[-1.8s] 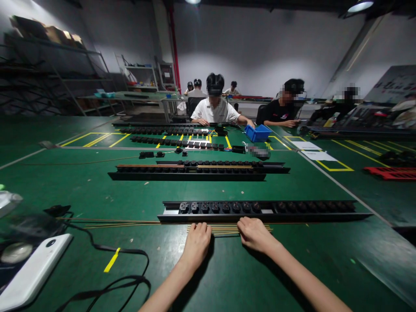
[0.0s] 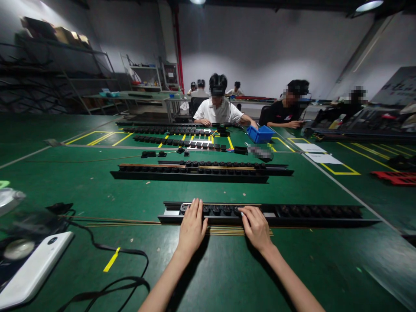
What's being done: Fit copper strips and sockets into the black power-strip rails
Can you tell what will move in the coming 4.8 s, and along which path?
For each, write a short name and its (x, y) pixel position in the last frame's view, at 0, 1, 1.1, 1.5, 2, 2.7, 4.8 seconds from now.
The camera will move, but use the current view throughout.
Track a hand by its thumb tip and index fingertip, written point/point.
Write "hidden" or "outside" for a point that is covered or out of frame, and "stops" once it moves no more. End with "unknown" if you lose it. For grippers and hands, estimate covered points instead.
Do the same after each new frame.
left hand: (205, 218)/(203, 201) (207, 213)/(204, 201) (210, 205)/(206, 200) (222, 193)/(217, 193) (222, 195)/(215, 195) stops
right hand: (245, 216)/(239, 210) (234, 219)/(235, 203) (234, 219)/(236, 204) (234, 219)/(235, 204) (230, 218)/(233, 202) (223, 218)/(224, 202) (248, 218)/(255, 203)

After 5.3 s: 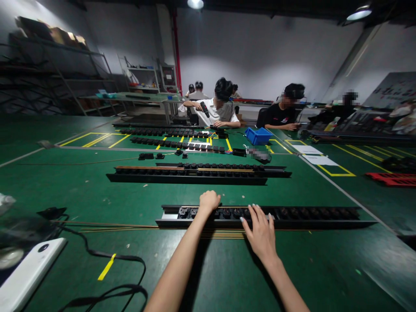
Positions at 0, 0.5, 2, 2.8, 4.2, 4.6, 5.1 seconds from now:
right hand: (244, 219)/(251, 205) (239, 220)/(244, 206) (219, 222)/(224, 204) (221, 221)/(227, 204) (237, 219)/(243, 204) (241, 218)/(246, 205) (243, 219)/(248, 206)

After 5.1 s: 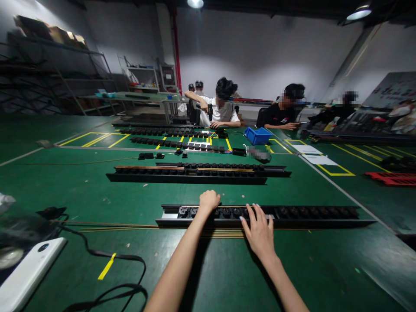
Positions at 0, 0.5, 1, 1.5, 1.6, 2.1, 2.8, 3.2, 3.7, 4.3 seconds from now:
left hand: (219, 198)/(214, 197) (219, 198)/(214, 197) (219, 198)/(214, 197) (220, 198)/(214, 197) (220, 198)/(214, 197) (220, 198)/(214, 197) (219, 199)/(213, 197) (220, 196)/(214, 197) (223, 195)/(221, 197) (224, 218)/(222, 203)
right hand: (243, 218)/(248, 205) (246, 218)/(250, 206) (244, 218)/(248, 204) (241, 219)/(243, 206) (240, 218)/(242, 205) (235, 219)/(236, 206) (229, 221)/(231, 206) (224, 222)/(225, 206) (225, 222)/(226, 207) (230, 221)/(226, 206)

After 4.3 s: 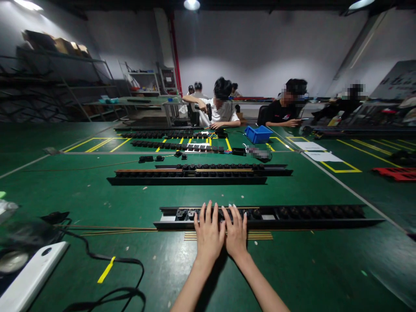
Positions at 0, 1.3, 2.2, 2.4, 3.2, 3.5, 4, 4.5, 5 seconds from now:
left hand: (221, 221)/(219, 205) (211, 218)/(210, 206) (196, 217)/(197, 208) (194, 216)/(193, 206) (191, 218)/(190, 208) (194, 218)/(193, 207) (198, 219)/(199, 208) (203, 218)/(203, 206) (209, 222)/(210, 208)

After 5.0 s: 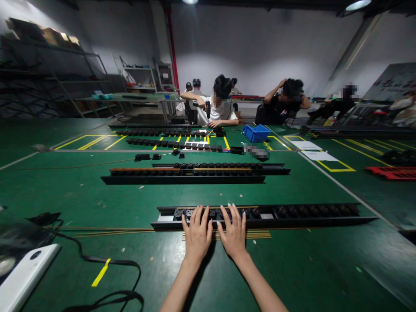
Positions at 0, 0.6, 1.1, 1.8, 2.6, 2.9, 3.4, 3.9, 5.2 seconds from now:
left hand: (208, 222)/(209, 207) (213, 221)/(213, 207) (218, 221)/(218, 208) (212, 218)/(213, 208) (200, 217)/(199, 206) (196, 217)/(196, 206) (191, 216)/(190, 207) (188, 218)/(187, 207) (203, 221)/(200, 207)

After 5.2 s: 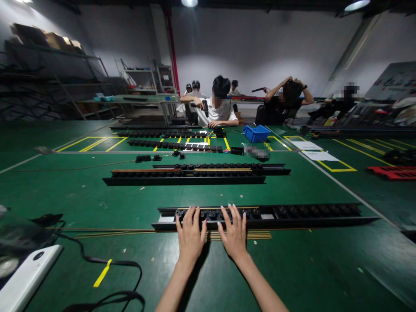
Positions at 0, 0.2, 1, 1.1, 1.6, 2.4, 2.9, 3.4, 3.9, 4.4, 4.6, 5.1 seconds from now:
left hand: (203, 221)/(200, 208) (204, 221)/(201, 208) (214, 221)/(213, 208) (214, 220)/(213, 208) (218, 221)/(218, 207) (218, 220)/(216, 207) (212, 223)/(211, 209) (207, 220)/(203, 206) (199, 219)/(196, 206) (196, 218)/(193, 207) (195, 219)/(192, 207) (193, 219)/(189, 206)

